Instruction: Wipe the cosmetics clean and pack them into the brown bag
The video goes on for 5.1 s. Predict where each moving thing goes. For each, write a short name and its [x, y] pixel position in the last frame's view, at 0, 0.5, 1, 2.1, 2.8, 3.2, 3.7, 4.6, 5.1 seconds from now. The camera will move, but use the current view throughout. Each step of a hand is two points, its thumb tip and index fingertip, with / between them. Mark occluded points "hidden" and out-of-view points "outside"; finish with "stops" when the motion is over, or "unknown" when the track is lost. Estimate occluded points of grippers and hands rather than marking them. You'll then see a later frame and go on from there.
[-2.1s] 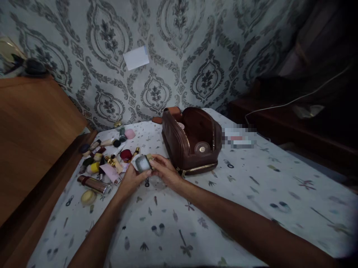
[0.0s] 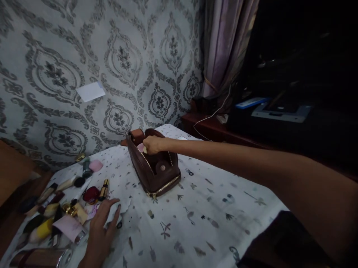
white wipe: [116, 217] [117, 217] [120, 215] [119, 215] [101, 212] [100, 210] [102, 211] [70, 168] [67, 163]
left hand: [118, 209]/[119, 202] [121, 214]/[122, 203] [121, 215]/[122, 204] [125, 210]/[126, 204] [103, 203]/[100, 215] [101, 205]/[102, 206] [102, 209]/[105, 200] [73, 166]/[71, 167] unknown
right hand: [149, 155]/[147, 151] [146, 158]/[144, 152] [150, 157]/[144, 155] [140, 147]/[141, 146] [110, 205]/[117, 211] [107, 216]/[110, 222] [109, 218]/[112, 224] [113, 214]/[113, 221] [116, 220]/[112, 223]

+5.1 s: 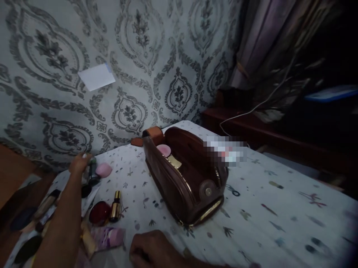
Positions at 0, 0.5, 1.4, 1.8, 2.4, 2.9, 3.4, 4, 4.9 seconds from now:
frosted cream jar with gold lid: [82, 161] [79, 161] [115, 219] [142, 263] [141, 254] [144, 245] [143, 248] [142, 260] outside
white wipe: [67, 171] [62, 164] [149, 263] outside outside outside outside outside outside
right hand: [134, 262]/[128, 264] [131, 257]/[126, 244] [140, 267]/[134, 232] outside/[130, 247] outside/[136, 238] outside/[135, 234] [146, 236]/[143, 234] [143, 250]/[137, 242] [138, 250]/outside

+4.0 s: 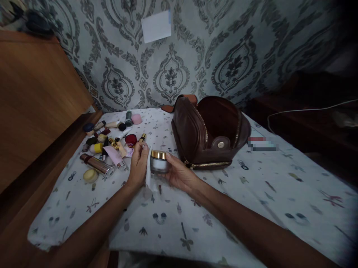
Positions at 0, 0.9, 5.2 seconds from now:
white wipe: [148, 170] [147, 175] [169, 172]
left hand: [147, 145]/[148, 150] [146, 143]/[151, 148] [171, 156]/[164, 175]
right hand: [164, 153]/[158, 153] [160, 152]/[151, 160] unknown

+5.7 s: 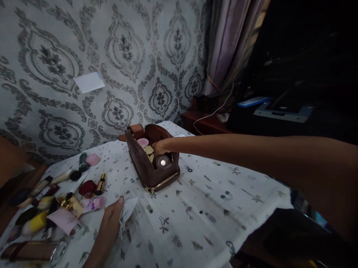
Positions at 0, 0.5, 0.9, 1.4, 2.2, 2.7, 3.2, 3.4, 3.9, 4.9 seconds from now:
white wipe: [128, 211] [129, 211] [129, 211] [126, 212] [125, 214] [111, 207] [75, 190] [69, 185] [90, 184] hidden
left hand: [126, 194]/[125, 218] [127, 195]/[125, 219] [128, 196]/[125, 219] [123, 194]/[125, 217] [122, 196]/[123, 217] [108, 193]/[113, 204] [76, 193]/[71, 181] [68, 189]/[68, 175] [94, 184]/[89, 182] [24, 196]/[18, 185]

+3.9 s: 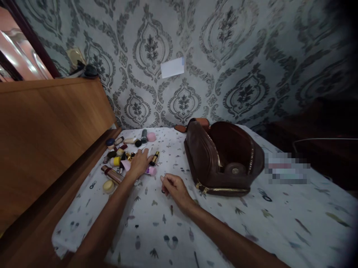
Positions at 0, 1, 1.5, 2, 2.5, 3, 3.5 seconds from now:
petroleum jelly jar with blue lid: [111, 143] [112, 142] [112, 141] [126, 140] [167, 168] [167, 174] [161, 176]
white wipe: [149, 154] hidden hidden hidden [148, 181] [161, 174] [154, 183]
left hand: [152, 156]/[148, 153] [114, 143]/[112, 135] [115, 146]/[113, 140] [128, 146]/[124, 133] [161, 172]/[159, 156] [166, 175]/[168, 164] [155, 164]/[160, 166]
right hand: [159, 176]/[164, 189] [158, 177]/[163, 189] [159, 175]/[165, 188] [160, 174]/[163, 185] [175, 162]/[166, 166] [167, 170]/[166, 172] [162, 178]/[162, 171]

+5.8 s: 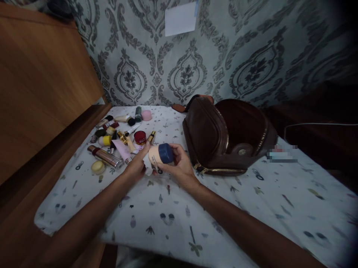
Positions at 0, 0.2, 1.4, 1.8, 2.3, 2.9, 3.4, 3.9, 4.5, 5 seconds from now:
petroleum jelly jar with blue lid: [161, 155] [160, 156] [220, 130] [267, 108] [246, 138] [254, 102] [245, 130] [238, 137] [227, 140] [226, 138]
white wipe: [148, 164] [146, 164] [170, 179] [237, 172] [240, 183] [235, 184] [231, 184] [231, 182] [231, 185] [229, 186]
brown leather cosmetic bag: [228, 137] [228, 137] [228, 137] [228, 137] [226, 137] [222, 138] stops
left hand: [151, 137]/[160, 151] [151, 137]/[160, 150] [176, 164]/[172, 166] [255, 174]/[233, 145] [240, 183]/[252, 162] [230, 183]/[242, 163] [226, 184]/[239, 163] [226, 186]/[243, 162] [229, 185]/[242, 163] [230, 186]/[240, 164]
right hand: [156, 164]/[166, 147] [154, 165]/[165, 146] [211, 147]/[229, 114] [263, 115]/[277, 96] [247, 146]/[241, 133] [256, 106]/[258, 96] [251, 139]/[244, 127] [242, 146]/[234, 132] [235, 141]/[220, 126] [230, 138]/[221, 122]

